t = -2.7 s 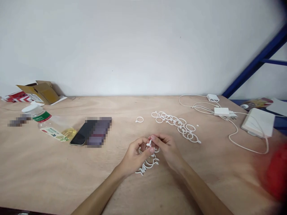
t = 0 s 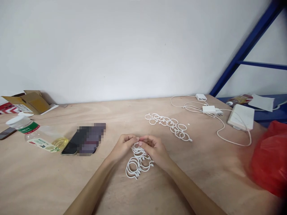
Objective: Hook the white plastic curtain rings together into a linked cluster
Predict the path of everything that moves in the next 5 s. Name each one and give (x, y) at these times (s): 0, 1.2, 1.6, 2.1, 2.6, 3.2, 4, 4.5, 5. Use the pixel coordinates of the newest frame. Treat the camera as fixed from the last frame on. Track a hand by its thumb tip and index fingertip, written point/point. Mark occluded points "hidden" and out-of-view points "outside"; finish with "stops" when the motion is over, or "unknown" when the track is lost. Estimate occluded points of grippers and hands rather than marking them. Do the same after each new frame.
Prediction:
white plastic curtain ring: (152, 122) (152, 122) (152, 122) (146, 125) (141, 138) (141, 144) (141, 144) (142, 146) hidden
white plastic curtain ring: hidden hidden hidden hidden hidden hidden hidden (158, 119) (145, 134)
left hand: (140, 137)/(136, 147) (138, 138)/(137, 152) (145, 151)/(136, 157) (138, 137)/(137, 148) (139, 136)/(142, 141) (140, 139)/(141, 148) (139, 138)/(136, 147) (139, 140)/(135, 151) (138, 136)/(141, 143)
right hand: (138, 142)/(137, 142) (145, 138)/(145, 149) (154, 130)/(153, 130) (147, 126)/(146, 127) (140, 133)/(139, 144) (141, 136)/(142, 147) (143, 134)/(143, 139) (157, 121)/(158, 119) (148, 133)/(148, 138)

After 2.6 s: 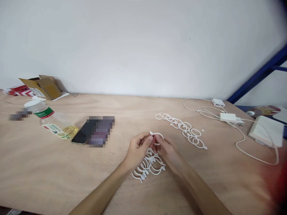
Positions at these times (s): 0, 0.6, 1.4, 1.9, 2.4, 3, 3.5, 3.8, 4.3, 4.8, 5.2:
white plastic curtain ring: (157, 139) (157, 146) (156, 145) (154, 147) hidden hidden hidden hidden hidden hidden hidden
white plastic curtain ring: hidden hidden hidden (169, 120) (159, 135) (157, 148) (154, 140) (156, 144) (156, 148) (149, 148) hidden
left hand: (154, 136)/(155, 142) (155, 140)/(155, 149) (154, 139)/(149, 148) (150, 140)/(144, 150) (151, 136)/(152, 144) (155, 143)/(153, 151) (151, 134)/(152, 135) (156, 138)/(156, 143) (155, 138)/(150, 150) (156, 148)/(155, 150) (155, 143)/(154, 146)
right hand: (155, 134)/(153, 144) (157, 137)/(157, 148) (158, 135)/(156, 140) (169, 122)/(169, 120) (163, 135)/(162, 139) (156, 141)/(157, 145) (159, 141)/(158, 138) (157, 140)/(157, 146) (164, 140)/(164, 153) (171, 131)/(169, 130) (174, 128)/(172, 128)

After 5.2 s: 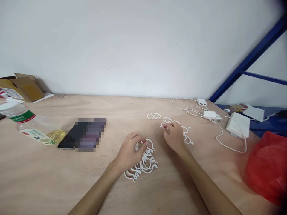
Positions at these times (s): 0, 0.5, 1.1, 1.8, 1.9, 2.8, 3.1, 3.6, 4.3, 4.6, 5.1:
white plastic curtain ring: (165, 125) (150, 146) (151, 150) (149, 146) (143, 140) hidden hidden hidden hidden hidden hidden
white plastic curtain ring: hidden hidden hidden hidden hidden (156, 132) (150, 142) (148, 143) (150, 149) (146, 146) hidden
left hand: (147, 142)/(146, 145) (152, 141)/(153, 151) (149, 144)/(145, 153) (149, 142)/(148, 149) (146, 145)/(147, 147) (144, 138)/(145, 130) (149, 140)/(150, 142) (146, 135)/(148, 147) (145, 141)/(144, 150) (147, 141)/(147, 150) (147, 152)/(148, 138)
right hand: (164, 127)/(163, 127) (150, 140)/(151, 147) (154, 144)/(155, 151) (159, 134)/(156, 134) (165, 133)/(163, 131) (160, 129)/(159, 128) (155, 136)/(151, 134) (153, 141)/(154, 149) (161, 142)/(159, 156) (151, 142)/(151, 151) (154, 138)/(152, 139)

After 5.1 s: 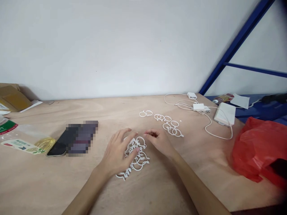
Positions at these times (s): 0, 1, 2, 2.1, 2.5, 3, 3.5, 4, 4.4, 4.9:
cluster of white curtain rings: (134, 156) (124, 128) stops
white plastic curtain ring: (143, 114) (143, 114) (143, 114) (143, 114) (143, 115) (132, 137) (138, 143) (140, 147) (141, 140) (135, 142)
left hand: (137, 149)/(138, 135) (138, 139)/(143, 133) (125, 132)/(126, 125) (124, 134)/(127, 124) (126, 133)/(130, 128) (133, 133)/(134, 141) (139, 139)/(138, 148) (140, 143)/(139, 150) (140, 139)/(140, 148) (138, 143)/(141, 143)
right hand: (144, 134)/(143, 136) (149, 119)/(149, 119) (150, 127)/(148, 127) (149, 123)/(146, 121) (146, 118)/(142, 118) (138, 135)/(134, 142) (139, 138)/(139, 146) (144, 138)/(147, 148) (145, 131)/(144, 139) (166, 127)/(163, 127)

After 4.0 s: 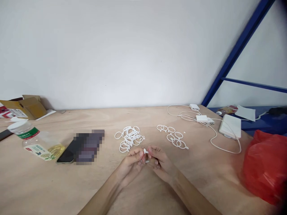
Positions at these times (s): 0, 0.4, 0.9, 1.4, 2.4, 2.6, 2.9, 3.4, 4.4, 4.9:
white plastic curtain ring: (145, 156) (146, 150) (139, 152) (139, 152) hidden hidden hidden hidden hidden hidden
white plastic curtain ring: (171, 137) (171, 137) (169, 137) (150, 140) (140, 149) (142, 154) (143, 154) (138, 151) stops
white plastic curtain ring: (160, 127) (160, 127) (160, 127) (160, 127) (160, 127) (160, 127) (160, 127) (159, 128) (158, 135) (153, 138)
left hand: (145, 152)/(144, 159) (144, 148)/(144, 158) (142, 153)/(145, 154) (139, 143)/(142, 139) (142, 146)/(139, 152) (141, 147)/(139, 155) (137, 145)/(137, 154) (136, 149)/(139, 149) (107, 134)/(103, 129) (131, 137)/(131, 130)
right hand: (149, 148)/(151, 158) (149, 140)/(148, 149) (169, 138)/(166, 138) (154, 137)/(154, 142) (144, 146)/(144, 153) (146, 147)/(147, 155) (151, 145)/(151, 153) (161, 130)/(159, 127) (158, 138)/(156, 137) (152, 139)/(151, 139)

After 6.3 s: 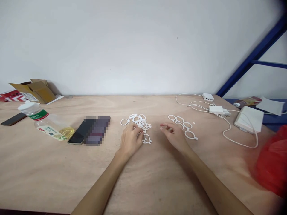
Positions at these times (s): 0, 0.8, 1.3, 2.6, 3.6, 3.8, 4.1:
white plastic curtain ring: (172, 118) (151, 134) (154, 139) (143, 139) hidden hidden hidden
white plastic curtain ring: (179, 125) (179, 125) (179, 125) (167, 126) (156, 138) (143, 137) (144, 138)
left hand: (141, 131)/(144, 132) (149, 133)/(152, 125) (153, 132)/(152, 142) (142, 130)/(143, 129) (154, 134)/(151, 142) (146, 133)/(146, 136) (142, 133)/(144, 134)
right hand: (161, 127)/(159, 125) (154, 131)/(154, 136) (156, 136)/(157, 141) (165, 126)/(165, 128) (158, 133)/(155, 140) (169, 125)/(166, 125) (178, 122)/(177, 121)

